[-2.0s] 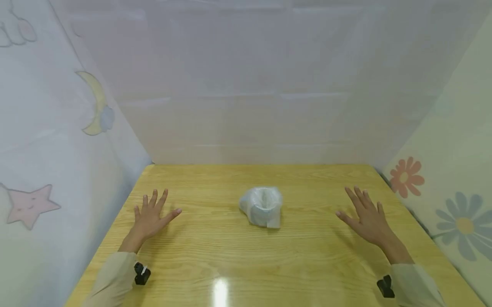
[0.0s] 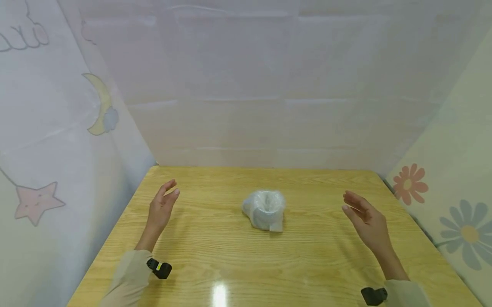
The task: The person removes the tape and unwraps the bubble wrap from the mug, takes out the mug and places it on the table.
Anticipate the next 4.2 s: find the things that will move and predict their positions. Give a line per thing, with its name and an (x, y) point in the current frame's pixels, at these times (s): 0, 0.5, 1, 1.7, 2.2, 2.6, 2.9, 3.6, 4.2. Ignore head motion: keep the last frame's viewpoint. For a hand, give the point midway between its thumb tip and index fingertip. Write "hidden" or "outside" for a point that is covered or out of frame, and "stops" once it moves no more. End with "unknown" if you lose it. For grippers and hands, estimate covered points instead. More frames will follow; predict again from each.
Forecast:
left hand: (180, 186) (189, 187) (198, 189) (212, 189) (223, 192) (231, 194) (237, 196) (247, 199) (254, 200)
right hand: (351, 201) (345, 201) (339, 202) (327, 205) (315, 211) (309, 214) (304, 218) (296, 220) (291, 221)

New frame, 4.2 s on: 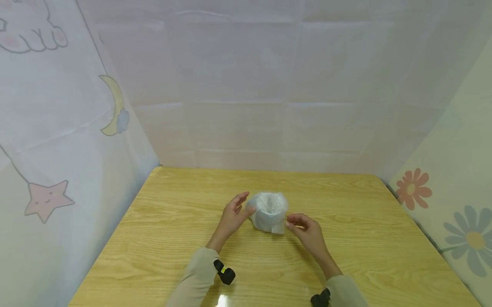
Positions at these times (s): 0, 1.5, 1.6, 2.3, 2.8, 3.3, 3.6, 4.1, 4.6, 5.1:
right hand: (293, 223) (289, 223) (289, 224) (290, 228) (289, 228) (290, 232) (289, 234) (288, 239) stops

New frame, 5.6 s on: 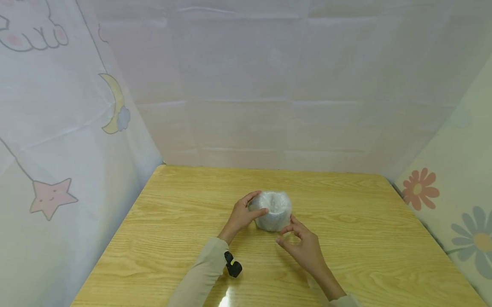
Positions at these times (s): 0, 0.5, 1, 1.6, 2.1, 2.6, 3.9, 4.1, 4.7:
right hand: (285, 241) (290, 226) (292, 216) (291, 212) (290, 210) (289, 210) (290, 210) (290, 209) (293, 205)

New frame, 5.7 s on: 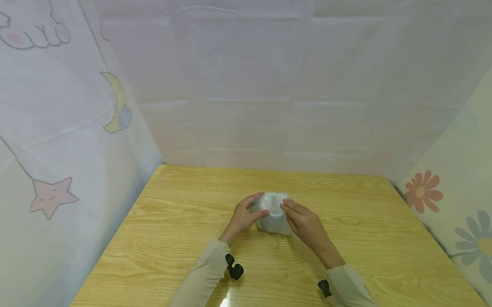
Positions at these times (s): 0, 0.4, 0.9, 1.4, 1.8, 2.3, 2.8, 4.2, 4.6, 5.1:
right hand: (289, 210) (290, 210) (290, 207) (294, 206) (298, 202) (291, 204) (290, 209) (295, 214) (291, 212) (293, 207)

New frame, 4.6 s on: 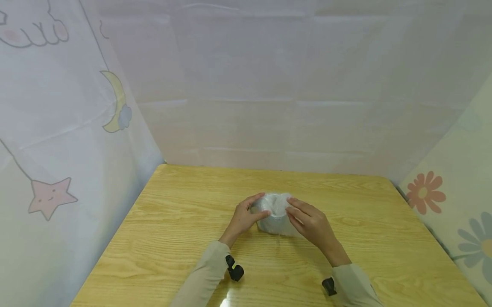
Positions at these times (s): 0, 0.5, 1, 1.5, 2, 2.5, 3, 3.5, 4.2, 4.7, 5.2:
translucent bubble wrap: (276, 215) (277, 215) (279, 214) (281, 214) (282, 214) (284, 214) (285, 214) (287, 214) (290, 214) stops
right hand: (292, 213) (294, 208) (299, 203) (305, 198) (310, 196) (315, 197) (321, 193) (323, 195) (329, 198) (332, 202) (335, 203)

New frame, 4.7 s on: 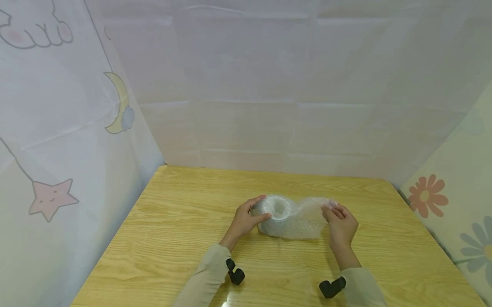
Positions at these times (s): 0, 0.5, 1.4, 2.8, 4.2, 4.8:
right hand: (333, 205) (336, 205) (336, 210) (342, 207) (315, 209) (307, 213)

